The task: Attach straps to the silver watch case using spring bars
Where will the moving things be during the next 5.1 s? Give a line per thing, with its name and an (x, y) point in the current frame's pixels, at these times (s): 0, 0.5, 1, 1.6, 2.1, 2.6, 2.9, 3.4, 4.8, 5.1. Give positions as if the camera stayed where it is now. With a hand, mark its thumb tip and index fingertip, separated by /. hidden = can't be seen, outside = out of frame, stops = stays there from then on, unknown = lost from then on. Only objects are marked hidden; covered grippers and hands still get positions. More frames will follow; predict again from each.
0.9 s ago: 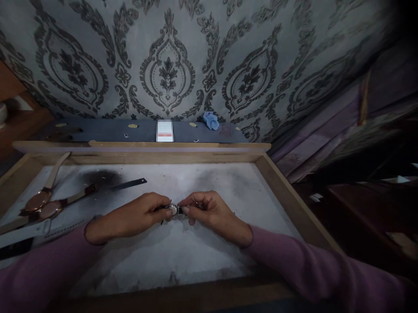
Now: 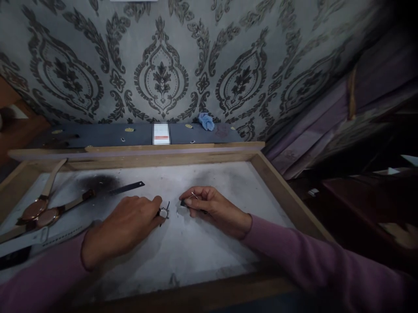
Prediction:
silver watch case with one strap: (163, 212) (135, 229) stops
watch strap with buckle: (184, 203) (199, 202) (207, 199) (212, 200) (212, 202) (213, 202) (213, 202) (201, 198) (207, 201) (197, 197)
thin metal spring bar tool: (194, 195) (203, 191) (211, 189) hidden hidden hidden hidden (215, 190) (211, 189) (211, 191)
left hand: (161, 216)/(155, 218) (177, 214)/(173, 222) (170, 216)/(177, 221) (198, 199)/(193, 206) (209, 199)/(200, 205) (208, 199)/(198, 204) (207, 199)/(197, 205) (202, 197)/(197, 204) (199, 196)/(196, 203) (200, 200)/(191, 207)
right hand: (183, 201)/(181, 201) (190, 195)/(190, 195) (197, 192)/(196, 189) (203, 192)/(199, 189) (201, 194)/(199, 192) (200, 195)/(198, 192) (200, 194)/(198, 190) (200, 192)/(197, 192) (197, 192)/(197, 192) (196, 195)/(195, 194)

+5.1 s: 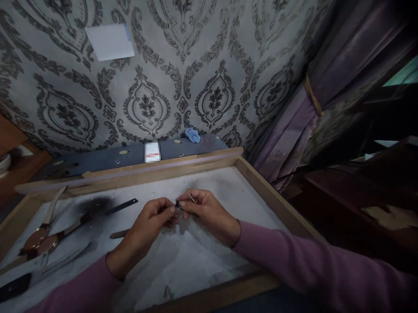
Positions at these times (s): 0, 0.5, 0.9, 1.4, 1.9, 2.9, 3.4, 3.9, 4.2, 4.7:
silver watch case with one strap: (120, 234) (120, 234) (120, 234) (154, 220) (153, 224) (159, 216) stops
watch strap with buckle: (180, 205) (180, 205) (180, 205) (188, 208) (176, 210) (171, 216) stops
thin metal spring bar tool: (191, 197) (192, 198) (191, 196) (191, 197) (186, 201) (181, 205) stops
left hand: (182, 207)/(176, 215) (181, 206)/(176, 214) (180, 205)/(176, 214) (156, 223)/(155, 223) (153, 232)/(150, 232) (164, 217)/(161, 231) (165, 221)/(162, 233) (165, 222)/(158, 233) stops
right hand: (178, 203)/(179, 203) (177, 202)/(177, 199) (179, 202)/(180, 202) (179, 202)/(180, 201) (174, 208)/(175, 208) (170, 214)/(170, 215) stops

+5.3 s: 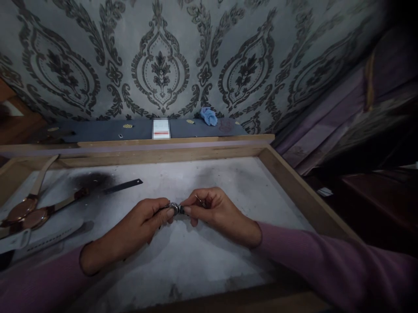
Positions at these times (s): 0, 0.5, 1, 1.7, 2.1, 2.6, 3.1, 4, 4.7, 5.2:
silver watch case with one strap: (174, 208) (174, 206) (174, 207) (173, 206) (174, 205) (175, 204) (173, 206) (171, 206) (170, 206) (159, 212)
watch strap with buckle: (182, 210) (182, 209) (183, 208) (181, 208) (182, 206) (183, 206) (185, 211) (186, 214) (186, 215) (184, 227)
thin metal spring bar tool: (200, 200) (200, 199) (200, 201) (200, 199) (200, 197) (200, 196) (200, 200) (199, 201) (197, 202) (188, 198)
left hand: (176, 210)/(171, 225) (177, 209)/(169, 224) (178, 207)/(171, 224) (177, 207)/(170, 224) (177, 206)/(173, 221) (182, 204)/(175, 217) (188, 208)/(176, 216) (184, 210)/(176, 218) (182, 211)/(177, 214) (174, 215)/(167, 219)
right hand: (182, 210)/(184, 213) (180, 214)/(184, 206) (180, 214)/(184, 205) (180, 211)/(183, 210) (179, 211)/(183, 208) (179, 211)/(185, 206) (178, 213)/(185, 207) (178, 213)/(186, 215) (176, 216)/(185, 215) (188, 198)/(179, 196)

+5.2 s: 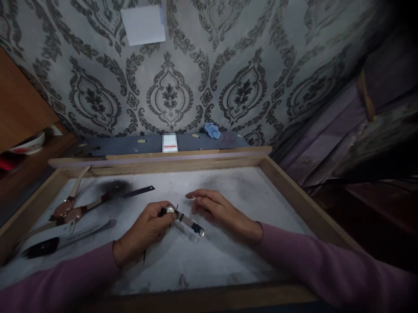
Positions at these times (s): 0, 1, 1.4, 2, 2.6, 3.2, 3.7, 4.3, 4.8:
watch strap with buckle: (190, 223) (182, 226) (184, 229) stops
thin metal spring bar tool: (193, 201) (178, 209) (179, 217) (178, 218) stops
left hand: (181, 213)/(176, 217) (174, 215)/(170, 222) (174, 217)/(171, 224) stops
right hand: (193, 201)/(186, 200) (179, 210)/(183, 219) (180, 216)/(187, 229) (180, 215)/(185, 228) (179, 216)/(185, 228) (177, 215)/(185, 227) stops

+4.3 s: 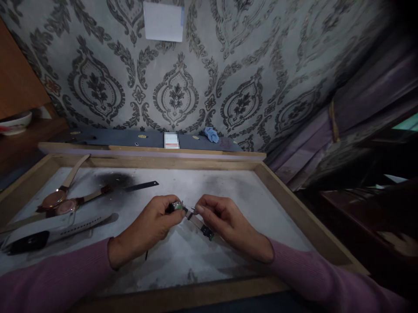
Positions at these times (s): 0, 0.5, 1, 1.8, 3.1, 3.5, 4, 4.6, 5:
right hand: (194, 207)/(200, 221) (193, 207)/(199, 222) (194, 206)/(198, 219) (194, 204)/(197, 218) (195, 210)/(191, 221) stops

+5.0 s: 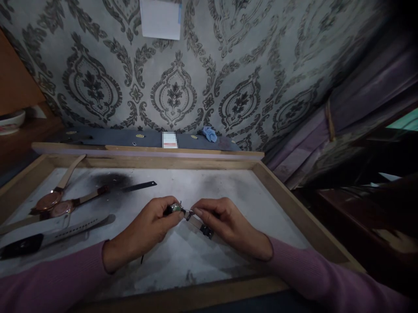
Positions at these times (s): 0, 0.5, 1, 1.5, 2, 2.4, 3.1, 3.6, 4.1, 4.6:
watch strap with buckle: (198, 223) (199, 223) (199, 225) (197, 226) (197, 227) (196, 226) (197, 226) (198, 228) (198, 228) (198, 232)
right hand: (192, 209)/(191, 224) (193, 212)/(192, 226) (192, 213)/(195, 228) (191, 215)/(194, 228) (193, 213)/(185, 222) (195, 211)/(183, 216) (192, 210)/(185, 218) (193, 214)/(181, 217) (200, 217)/(185, 215) (199, 218)/(186, 216)

